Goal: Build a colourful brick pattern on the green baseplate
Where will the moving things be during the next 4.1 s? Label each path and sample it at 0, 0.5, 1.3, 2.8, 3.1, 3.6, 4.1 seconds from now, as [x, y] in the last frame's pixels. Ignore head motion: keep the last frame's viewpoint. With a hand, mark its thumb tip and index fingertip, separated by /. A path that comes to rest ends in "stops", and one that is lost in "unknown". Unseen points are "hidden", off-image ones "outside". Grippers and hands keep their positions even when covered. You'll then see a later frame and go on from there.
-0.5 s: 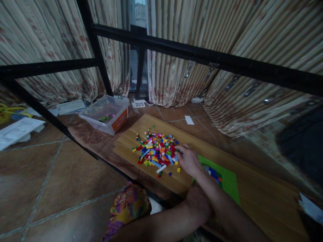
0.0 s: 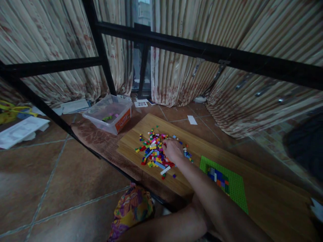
small red brick: [164, 145] [202, 158] [232, 175] [226, 179] [226, 179] [226, 178] [223, 176]
right hand: [163, 145]/[162, 146] [204, 160]/[199, 155] [233, 177]/[229, 173] [227, 175]/[222, 172] [227, 175]/[221, 173] [232, 174]/[224, 169] [226, 170]/[220, 172]

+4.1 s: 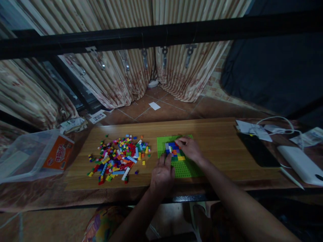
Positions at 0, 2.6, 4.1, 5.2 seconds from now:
long light blue brick: hidden [142, 150] [183, 147] [182, 148]
left hand: [172, 167]/[171, 154] [178, 167]/[177, 158] [173, 172]/[172, 159] [173, 172]/[172, 159]
right hand: [176, 140]/[175, 144] [141, 157]/[140, 148] [182, 146]/[183, 150] [182, 144]/[180, 143]

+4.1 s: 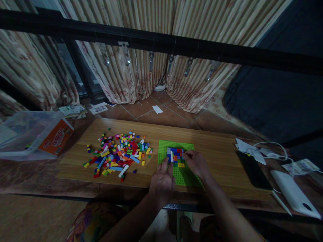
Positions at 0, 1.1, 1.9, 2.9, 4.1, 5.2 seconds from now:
right hand: [183, 153]/[183, 157] [184, 151]/[181, 150] stops

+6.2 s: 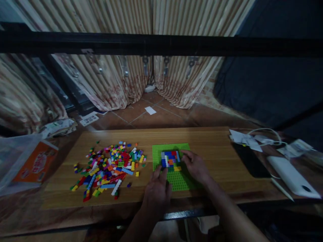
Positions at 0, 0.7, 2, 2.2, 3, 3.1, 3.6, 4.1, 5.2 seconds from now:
small lime green brick: hidden hidden hidden hidden hidden hidden hidden [122, 160] [167, 166]
left hand: [168, 185]/[167, 169] [161, 173]/[160, 165] [169, 178]/[167, 174] [169, 174]/[167, 172] [145, 161]/[146, 161] [131, 161]/[134, 160] [117, 169]/[123, 163] [119, 166]/[122, 165] [168, 166]/[166, 165]
right hand: [184, 156]/[180, 152] [189, 156]/[184, 153] [190, 157]/[187, 154] [189, 157]/[188, 154] unknown

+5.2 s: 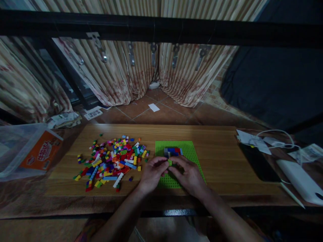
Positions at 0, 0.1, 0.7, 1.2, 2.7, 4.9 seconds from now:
small lime green brick: [170, 163] [171, 163] [180, 154] [180, 154] [180, 154] hidden
left hand: [171, 163]/[169, 162] [172, 163]/[170, 161] [176, 168]/[176, 155] [177, 168]/[177, 154] [179, 169]/[179, 154] [89, 167]/[86, 167]
right hand: [170, 168]/[168, 161] [172, 167]/[169, 160] [179, 158]/[178, 151] [185, 150]/[184, 147] [181, 149]/[179, 150] unknown

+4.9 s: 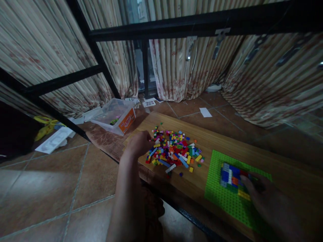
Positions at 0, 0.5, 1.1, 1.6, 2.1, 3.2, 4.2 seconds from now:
dark blue brick: hidden hidden [151, 140] [224, 163] [242, 180] [239, 171] [205, 178]
left hand: [155, 143]/[152, 142] [152, 151]/[148, 147] [151, 143]/[152, 142] [222, 160]/[218, 166] [238, 174]/[232, 180] [230, 172]/[229, 172] [192, 144]/[193, 145]

